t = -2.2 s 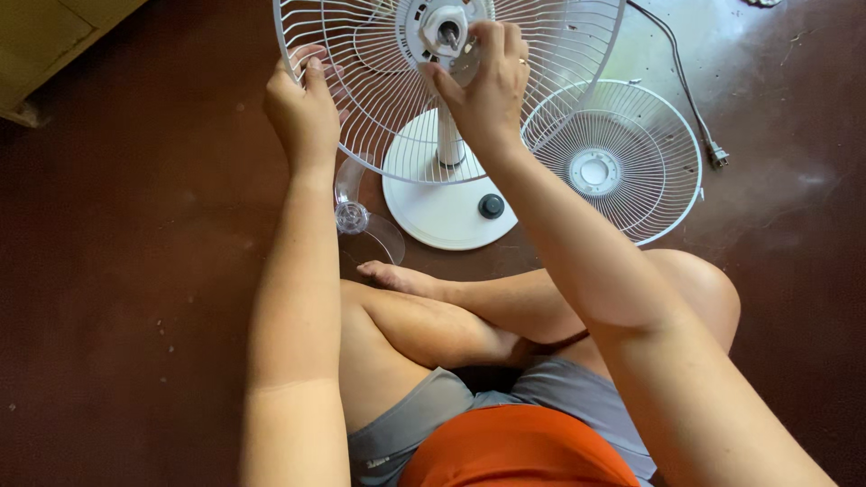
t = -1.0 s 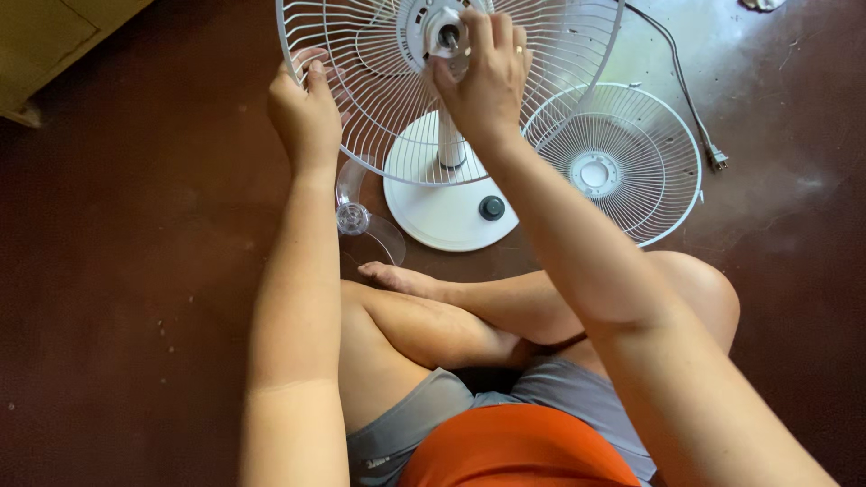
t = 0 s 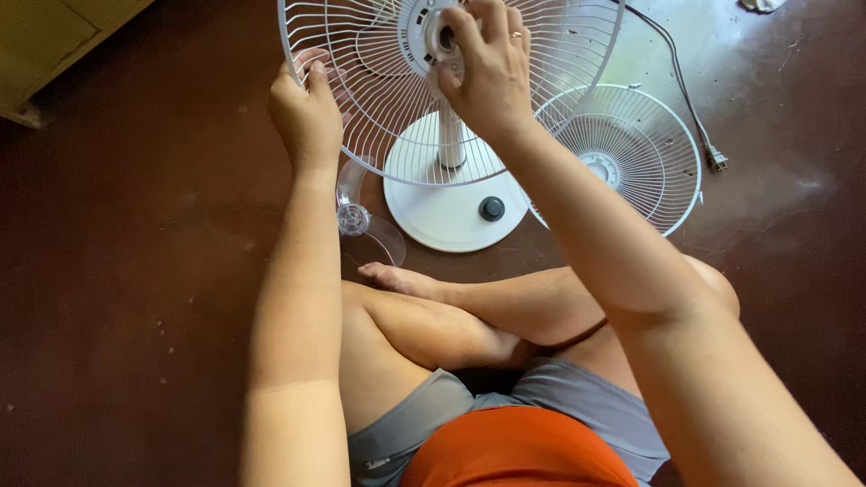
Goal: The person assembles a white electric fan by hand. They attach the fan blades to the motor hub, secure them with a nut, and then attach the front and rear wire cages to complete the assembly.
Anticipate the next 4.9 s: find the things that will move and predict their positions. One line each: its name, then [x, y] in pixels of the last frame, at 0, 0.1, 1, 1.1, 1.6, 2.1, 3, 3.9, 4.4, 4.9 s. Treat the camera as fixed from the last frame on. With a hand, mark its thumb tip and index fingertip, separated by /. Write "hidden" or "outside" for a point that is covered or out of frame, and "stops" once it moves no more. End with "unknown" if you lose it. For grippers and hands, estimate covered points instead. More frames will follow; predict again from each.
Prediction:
right hand: [450, 69]/[449, 21] [459, 70]/[442, 32] [433, 63]/[434, 27] [427, 66]/[431, 37] [427, 60]/[476, 16] [458, 63]/[436, 30] [428, 65]/[439, 25] [432, 66]/[453, 10] [429, 70]/[480, 4] [427, 69]/[455, 14]

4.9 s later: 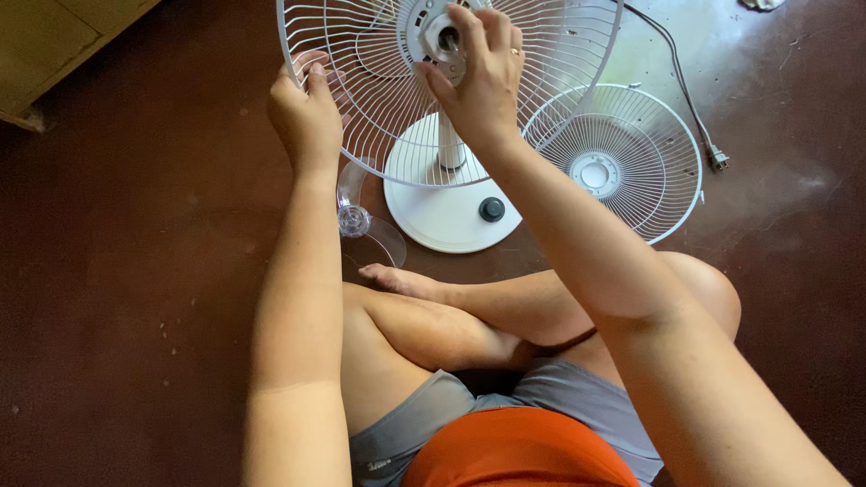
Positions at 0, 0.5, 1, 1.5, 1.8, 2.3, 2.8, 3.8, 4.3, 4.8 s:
white rear wire fan cage with open hub: [447, 34] [447, 35] [448, 32] [449, 34] [450, 35] [450, 35] [450, 40] [451, 44] [300, 110] [307, 154]
white plastic locking nut: [447, 39] [447, 48] [452, 54] [411, 249] [442, 208] [454, 213] stops
left hand: [315, 61]/[324, 53] [316, 59]/[325, 50] [315, 59]/[324, 50] [317, 61]/[327, 53] [317, 58]/[327, 48] [319, 62]/[327, 52] [317, 66]/[328, 57] [311, 87]/[319, 73] [182, 186]/[185, 172] [230, 211]/[231, 204]
right hand: [426, 66]/[453, 10] [438, 66]/[449, 5] [443, 77]/[467, 30] [407, 269]/[405, 240] [445, 221]/[441, 197] [455, 225]/[458, 204] [543, 160]/[540, 158] [587, 127]/[590, 91] [469, 185]/[472, 129] [410, 174]/[405, 150]

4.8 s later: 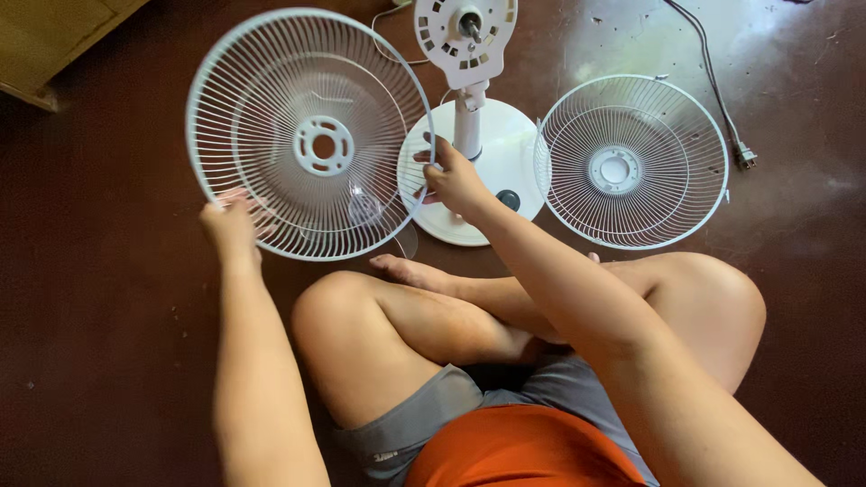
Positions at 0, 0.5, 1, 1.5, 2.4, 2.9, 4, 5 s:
white rear wire fan cage with open hub: [321, 143] [361, 166] [369, 167] [367, 175] [367, 175] [367, 175] [347, 153] [335, 45]
left hand: [242, 199]/[243, 191] [292, 204]/[286, 195] [294, 202]/[303, 194] [280, 182]/[270, 175] [435, 265]/[422, 272] [302, 171]/[299, 183] [272, 204]/[263, 205] [197, 145]/[175, 121]
right hand: [426, 166]/[422, 140] [436, 177]/[437, 164] [440, 178]/[442, 172] [460, 199]/[462, 188] [491, 285]/[500, 274] [446, 197]/[457, 198] [415, 161]/[424, 145] [498, 164]/[519, 103]

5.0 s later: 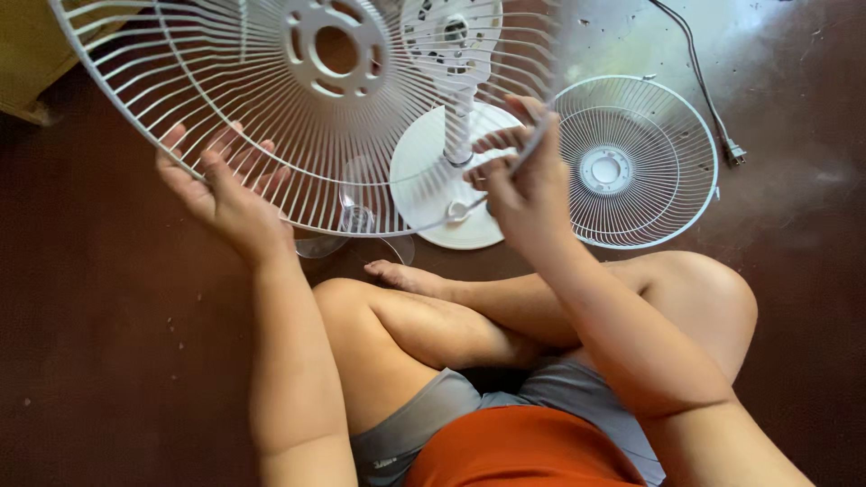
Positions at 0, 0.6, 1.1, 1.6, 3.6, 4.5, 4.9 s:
white rear wire fan cage with open hub: [333, 50] [467, 49] [458, 38] stops
white plastic locking nut: [457, 211] [457, 211] [457, 211] [457, 211] [457, 211] [446, 228] [462, 137]
left hand: [200, 154]/[178, 132] [297, 123]/[277, 91] [309, 111]/[291, 80] [308, 99]/[290, 67] [322, 103]/[308, 71] stops
right hand: [495, 160]/[512, 100] [646, 59]/[639, 46] [617, 44]/[611, 34] [602, 30]/[595, 22] [506, 182]/[498, 180] [449, 248]/[450, 232] [467, 163]/[480, 109]

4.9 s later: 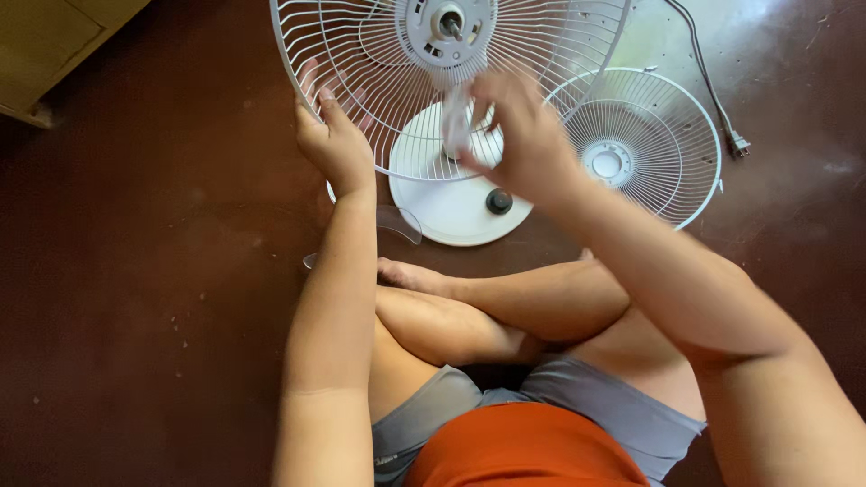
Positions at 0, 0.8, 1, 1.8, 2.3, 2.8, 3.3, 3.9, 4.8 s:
white plastic locking nut: [457, 122] [447, 24] stops
right hand: [462, 149]/[474, 94] [451, 51]/outside [441, 47]/outside [446, 53]/outside [432, 26]/[463, 10] [449, 51]/outside [426, 38]/[465, 9] [464, 52]/[450, 13] [473, 55]/[448, 8]

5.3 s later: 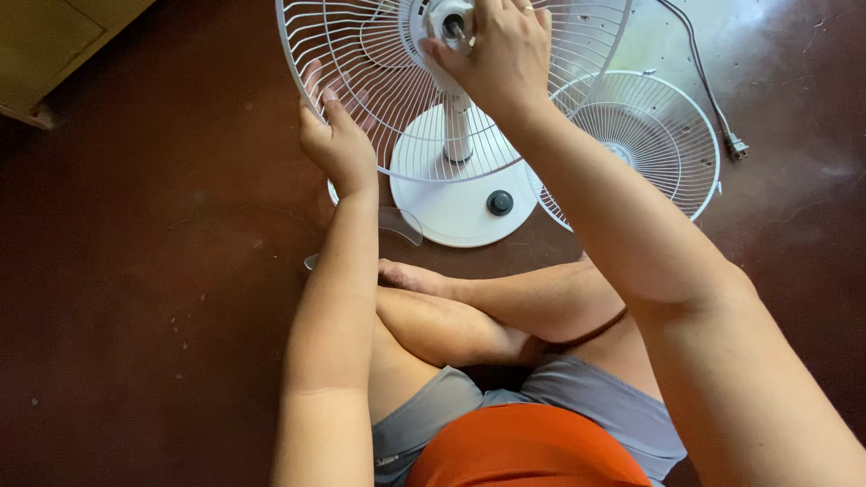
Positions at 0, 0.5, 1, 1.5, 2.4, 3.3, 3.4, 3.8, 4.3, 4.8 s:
right hand: [431, 47]/[468, 12] [466, 54]/[435, 12] [428, 52]/[470, 27] [468, 61]/[428, 22] [455, 58]/[448, 6] unknown

